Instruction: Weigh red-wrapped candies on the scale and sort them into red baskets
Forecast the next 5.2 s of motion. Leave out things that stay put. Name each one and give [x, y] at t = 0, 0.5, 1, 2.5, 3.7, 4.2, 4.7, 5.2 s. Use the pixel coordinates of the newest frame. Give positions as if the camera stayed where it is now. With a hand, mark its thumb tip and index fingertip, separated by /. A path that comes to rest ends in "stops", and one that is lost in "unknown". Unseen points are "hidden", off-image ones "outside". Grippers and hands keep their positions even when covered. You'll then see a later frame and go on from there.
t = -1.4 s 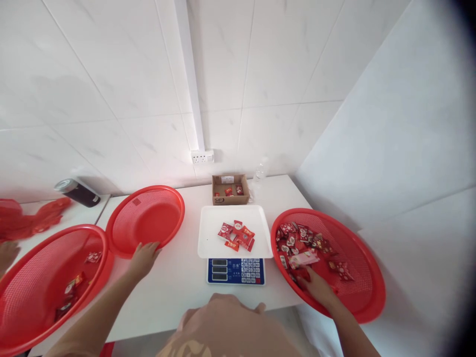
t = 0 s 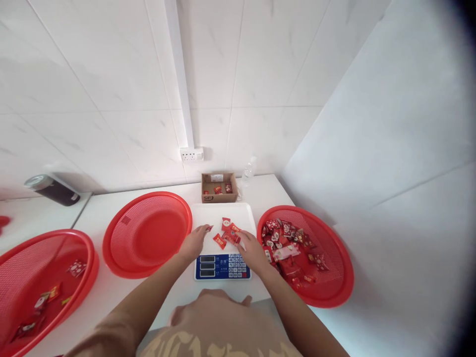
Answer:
red candy packet with white lettering: [207, 229] [145, 248] stops
small orange-red candy: [220, 241] [220, 241] [216, 236] [177, 233] hidden hidden hidden hidden
large red candy packet: [234, 233] [232, 233] [238, 238] [139, 235] stops
left hand: [203, 234]/[210, 226] [195, 243]/[201, 235] [214, 241]/[220, 234] [184, 233]/[184, 231] [170, 254]/[167, 247] [190, 251]/[189, 244] [192, 251]/[192, 245] [228, 253]/[228, 243]
right hand: [238, 242]/[234, 232] [237, 241]/[230, 230] [242, 239]/[237, 231] [223, 234]/[220, 225] [289, 239]/[290, 232] unknown

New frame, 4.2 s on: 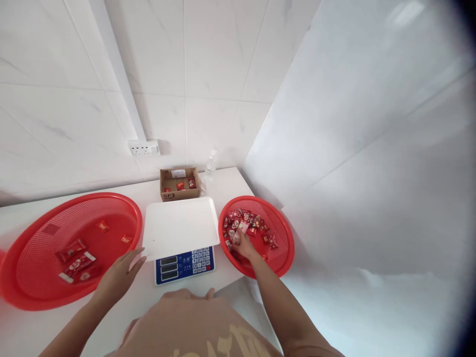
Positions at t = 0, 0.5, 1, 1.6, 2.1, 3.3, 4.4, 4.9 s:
large plain red packet: hidden hidden [206, 242] [187, 238] stops
small red candy: hidden hidden [195, 245] [159, 238] stops
left hand: [143, 259]/[144, 251] [146, 259]/[148, 252] [182, 254]/[186, 243] [165, 242]/[152, 232] [161, 258]/[151, 248] [158, 259]/[154, 251] [160, 265]/[161, 262] [169, 268]/[172, 261]

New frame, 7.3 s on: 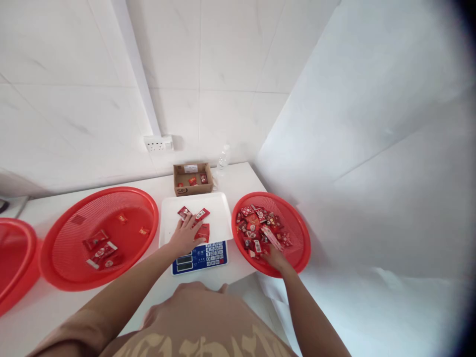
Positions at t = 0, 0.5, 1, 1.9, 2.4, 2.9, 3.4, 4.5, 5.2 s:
red plastic basket: [12, 263] [12, 263] [12, 263] [12, 263] [12, 263] [12, 263] [12, 263] [12, 263] outside
small orange-red candy: hidden hidden hidden [203, 266] [202, 265] [187, 253] [187, 257] hidden hidden
left hand: [204, 238]/[204, 222] [181, 259]/[181, 246] [177, 263]/[178, 252] [200, 264]/[194, 272] [200, 257]/[197, 265] [182, 250]/[181, 254] [183, 252]/[186, 256] [118, 259]/[111, 252] [11, 287]/[34, 263]
right hand: [263, 249]/[263, 242] [259, 252]/[261, 245] [265, 246]/[264, 243] [198, 271]/[194, 261] [207, 258]/[203, 244] [251, 247]/[253, 229] [264, 236]/[263, 228] [253, 241]/[253, 238] [248, 241]/[246, 237]

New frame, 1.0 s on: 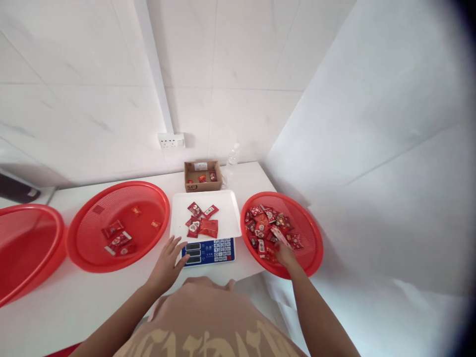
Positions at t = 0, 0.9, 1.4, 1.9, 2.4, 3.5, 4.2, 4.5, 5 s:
red plastic basket: [21, 252] [21, 252] [21, 252] [21, 252] [21, 252] [21, 252] outside [51, 214] [81, 220]
small orange-red candy: hidden [211, 258] [210, 257] [196, 245] [195, 248] hidden hidden hidden hidden
left hand: [185, 254]/[187, 244] [209, 255]/[202, 263] [208, 249]/[205, 257] [191, 241]/[190, 245] [192, 243]/[195, 247] [132, 247]/[125, 240] [42, 264]/[60, 245] [57, 257]/[69, 239] unknown
right hand: [273, 245]/[271, 242] [206, 262]/[202, 252] [215, 250]/[211, 237] [258, 244]/[261, 228] [272, 234]/[271, 226] [261, 238]/[261, 235] [256, 238]/[254, 234] [255, 238]/[253, 234] [251, 237]/[249, 232]

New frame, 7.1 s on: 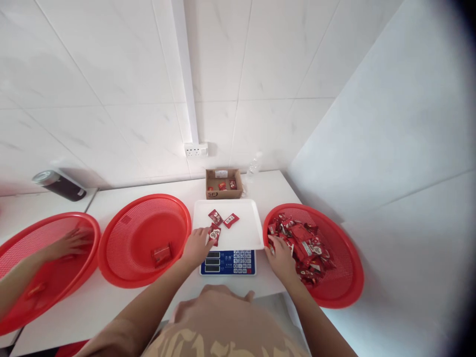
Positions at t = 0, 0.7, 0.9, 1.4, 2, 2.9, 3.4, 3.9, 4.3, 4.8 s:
small red candy: hidden [212, 229] [212, 229] [213, 217] [216, 230] [187, 221] [173, 217] stops
dark red candy packet: [215, 216] [215, 216] [215, 216] [217, 218] [218, 226] [169, 239] [139, 247] stops
red packet with white label: [231, 220] [231, 220] [230, 221] [234, 231] [234, 235] [176, 235] [143, 235] stops
red candy packet with round logo: [213, 236] [159, 235] [148, 225] stops
left hand: [212, 239]/[210, 230] [170, 236]/[166, 226] [201, 236]/[202, 229] [211, 225]/[220, 214] [224, 233]/[223, 230] [158, 229]/[162, 229] [170, 231]/[170, 229] [178, 231]/[185, 227] [186, 233]/[193, 230] [194, 240]/[199, 235]
right hand: [268, 246]/[267, 237] [258, 240]/[255, 228] [238, 229]/[231, 220] [239, 232]/[233, 227] [234, 231]/[230, 232] unknown

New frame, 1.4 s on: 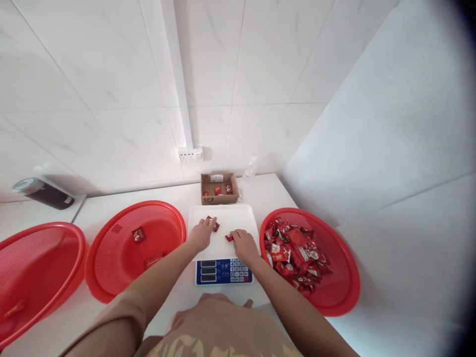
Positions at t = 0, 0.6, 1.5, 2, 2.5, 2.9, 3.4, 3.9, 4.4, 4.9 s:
small red candy: [209, 224] [212, 238] [182, 228] [167, 224] stops
dark red candy packet: [213, 224] [214, 234] [162, 249] [131, 258] stops
red packet with white label: [231, 237] [230, 242] [169, 243] [134, 245] stops
red and white patterned packet: hidden hidden hidden hidden hidden hidden hidden [333, 264] [231, 256] [211, 238]
dark red and gold packet: hidden hidden hidden hidden hidden hidden hidden [341, 267] [252, 263] [248, 244]
left hand: [207, 233]/[216, 220] [220, 241]/[219, 238] [151, 240]/[155, 239] [163, 241]/[163, 238] [172, 241]/[179, 236] [180, 243]/[188, 239] [189, 251]/[194, 245] [200, 256]/[204, 251] [228, 246]/[231, 250] [211, 237]/[202, 227]

